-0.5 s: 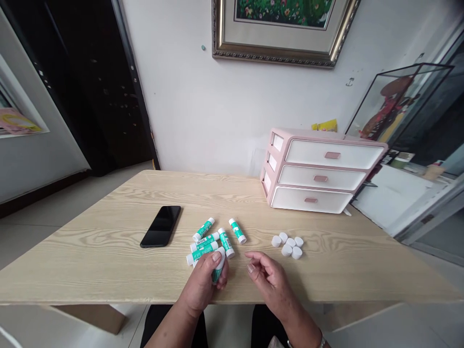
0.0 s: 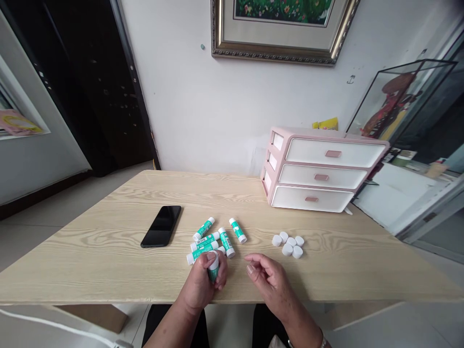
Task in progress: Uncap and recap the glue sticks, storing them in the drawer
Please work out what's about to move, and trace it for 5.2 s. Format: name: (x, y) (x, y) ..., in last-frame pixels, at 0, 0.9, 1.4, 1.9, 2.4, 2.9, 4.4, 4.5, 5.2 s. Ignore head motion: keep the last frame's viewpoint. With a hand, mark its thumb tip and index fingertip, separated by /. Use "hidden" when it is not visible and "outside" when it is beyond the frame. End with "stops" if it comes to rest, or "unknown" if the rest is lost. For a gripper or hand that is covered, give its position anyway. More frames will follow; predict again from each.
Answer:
green and white glue stick: (212, 269) (236, 259) (274, 213) (260, 223) stops
left hand: (215, 249)/(219, 276) (239, 269)/(237, 241) (241, 268)/(245, 246) (243, 269)/(249, 259) (245, 271)/(249, 265) (245, 274)/(248, 270) (244, 238)/(242, 229) (244, 237)/(242, 233) (237, 234)/(239, 233)
right hand: (249, 267)/(244, 261) (234, 269)/(236, 254) (276, 217)/(274, 213) (262, 226)/(264, 226) (278, 230)/(274, 224) (275, 238)/(271, 227) (278, 243)/(273, 237) (278, 244)/(273, 239) (278, 233)/(277, 224)

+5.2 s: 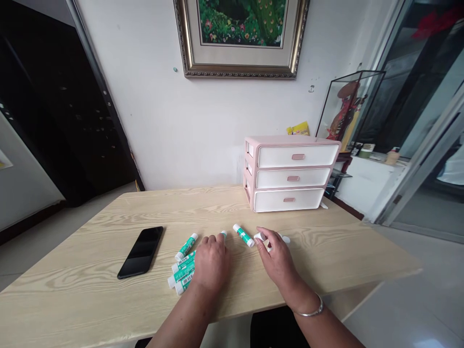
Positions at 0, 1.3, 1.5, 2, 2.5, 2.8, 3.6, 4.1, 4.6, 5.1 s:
green and white glue stick: (223, 239) (232, 244) (232, 248) (218, 252) (214, 256) (222, 251) (236, 250) (238, 250) (240, 253) (240, 253)
white glue stick cap: (259, 238) (241, 240) (238, 243) (221, 248) (217, 252) (225, 246) (230, 244) stops
left hand: (220, 246)/(222, 244) (233, 250)/(236, 241) (234, 258)/(242, 246) (222, 245)/(220, 267) (219, 248)/(216, 269) (222, 248)/(228, 252) (184, 242)/(185, 241) (181, 245)/(182, 242) (185, 243)/(182, 238) (184, 243)/(184, 239)
right hand: (258, 238)/(257, 229) (243, 244)/(237, 231) (243, 252)/(237, 231) (271, 231)/(271, 227) (267, 229)/(264, 229) (239, 251)/(235, 244) (239, 250)/(240, 251) (241, 250)/(241, 250) (271, 249)/(267, 244) (269, 253)/(265, 244)

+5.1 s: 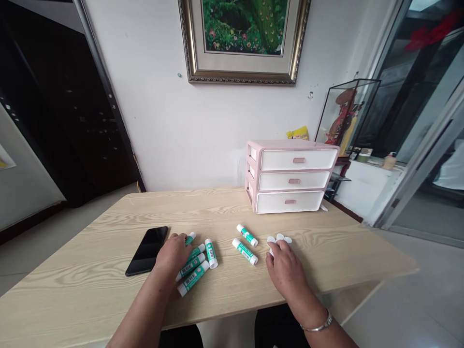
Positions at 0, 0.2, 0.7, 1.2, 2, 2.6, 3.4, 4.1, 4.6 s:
green and white glue stick: (187, 242) (187, 242) (191, 238) (220, 301) (224, 310) (214, 325) (225, 318) (239, 263) (239, 261)
white glue stick cap: (272, 251) (272, 253) (269, 254) (241, 277) (232, 301) (218, 312) (226, 305) (231, 255) (233, 254)
left hand: (188, 243)/(188, 239) (191, 242)/(188, 243) (197, 240)/(197, 239) (222, 298)/(227, 285) (226, 322)/(237, 306) (219, 302)/(220, 340) (223, 301)/(232, 311) (201, 290)/(200, 274) (193, 286)/(193, 276)
right hand: (271, 253)/(267, 245) (272, 253)/(268, 247) (270, 254)/(268, 244) (246, 282)/(239, 265) (240, 304)/(223, 284) (253, 303)/(247, 282) (222, 336)/(220, 307) (242, 267)/(239, 259) (241, 265)/(239, 259)

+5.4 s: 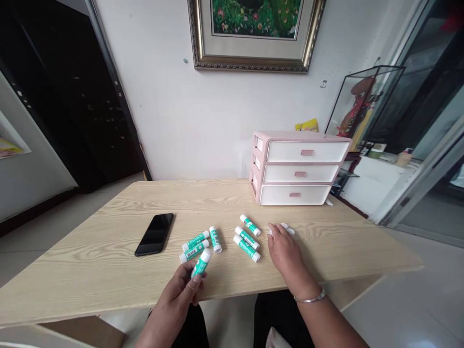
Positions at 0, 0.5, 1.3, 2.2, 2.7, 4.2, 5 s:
green and white glue stick: (200, 267) (213, 277) (221, 289) (202, 303) (203, 305) (224, 228) (222, 232)
white glue stick cap: (270, 232) (260, 238) (227, 279) (203, 288) (204, 293) (218, 225) (216, 225)
left hand: (199, 273)/(203, 266) (217, 283)/(223, 272) (226, 298)/(232, 277) (201, 284)/(211, 315) (205, 286)/(210, 317) (198, 263)/(204, 265) (199, 268)/(203, 275)
right hand: (272, 235)/(267, 225) (260, 238)/(255, 232) (234, 281)/(225, 265) (252, 276)/(245, 272) (247, 284)/(239, 281) (222, 226)/(224, 228) (213, 247)/(213, 240)

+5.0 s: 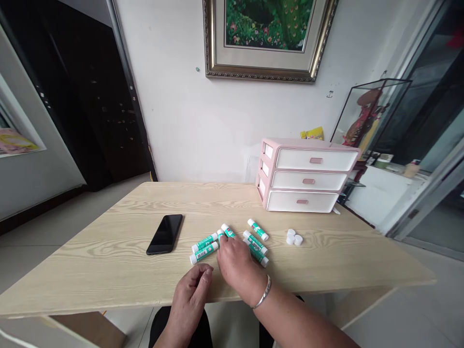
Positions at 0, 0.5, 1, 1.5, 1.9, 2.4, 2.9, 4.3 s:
green and white glue stick: (221, 239) (227, 258) (220, 269) (213, 261) (213, 266) (212, 262) (198, 260) (208, 269)
green and white glue stick: (205, 243) (205, 243) (205, 243) (205, 243) (205, 243) (205, 243) (198, 229) (215, 249)
white glue stick cap: (298, 240) (298, 240) (298, 240) (299, 240) (295, 240) (248, 237) hidden (232, 254)
left hand: (211, 269)/(213, 276) (220, 269)/(221, 281) (230, 263)/(225, 274) (220, 256)/(221, 254) (221, 261)/(223, 259) (218, 264)/(220, 260) (206, 255)/(207, 256) (217, 270)/(219, 263)
right hand: (223, 250)/(222, 243) (236, 264)/(233, 264) (229, 285)/(226, 281) (300, 243)/(296, 233) (297, 242)/(291, 232) (247, 232)/(238, 226) (205, 231)/(197, 226) (238, 243)/(232, 240)

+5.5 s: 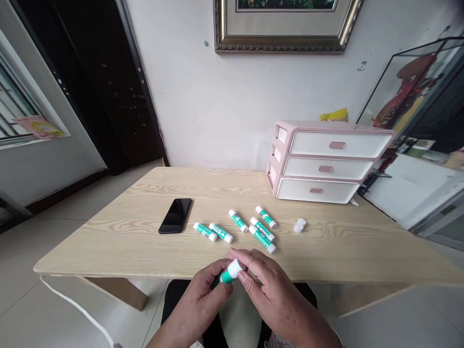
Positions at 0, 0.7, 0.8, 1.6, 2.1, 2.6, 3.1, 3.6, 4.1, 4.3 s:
green and white glue stick: (228, 275) (215, 285) (216, 285) (271, 248) (289, 242) stops
green and white glue stick: (221, 233) (221, 233) (221, 233) (221, 233) (221, 233) (221, 233) (221, 234) (224, 234) (231, 235) (241, 246)
white glue stick cap: (236, 268) (218, 271) (217, 272) (271, 238) (279, 233) stops
white glue stick cap: (298, 228) (298, 228) (298, 228) (298, 228) (298, 228) (298, 228) (298, 227) (294, 229) (285, 234) (264, 245)
left hand: (230, 286)/(241, 269) (216, 265)/(220, 296) (216, 267)/(220, 297) (242, 265)/(244, 249) (226, 259)/(227, 256) (218, 251)/(221, 248) (217, 238)/(227, 233) (218, 236)/(229, 235) (227, 240)/(239, 235) (238, 251)/(249, 241)
right hand: (243, 273)/(228, 249) (242, 275)/(230, 268) (240, 277)/(228, 271) (266, 257)/(265, 245) (286, 244)/(287, 244) (297, 230)/(297, 223) (298, 229)/(294, 226) (293, 229)/(292, 228) (285, 236)/(283, 231) (267, 248)/(264, 240)

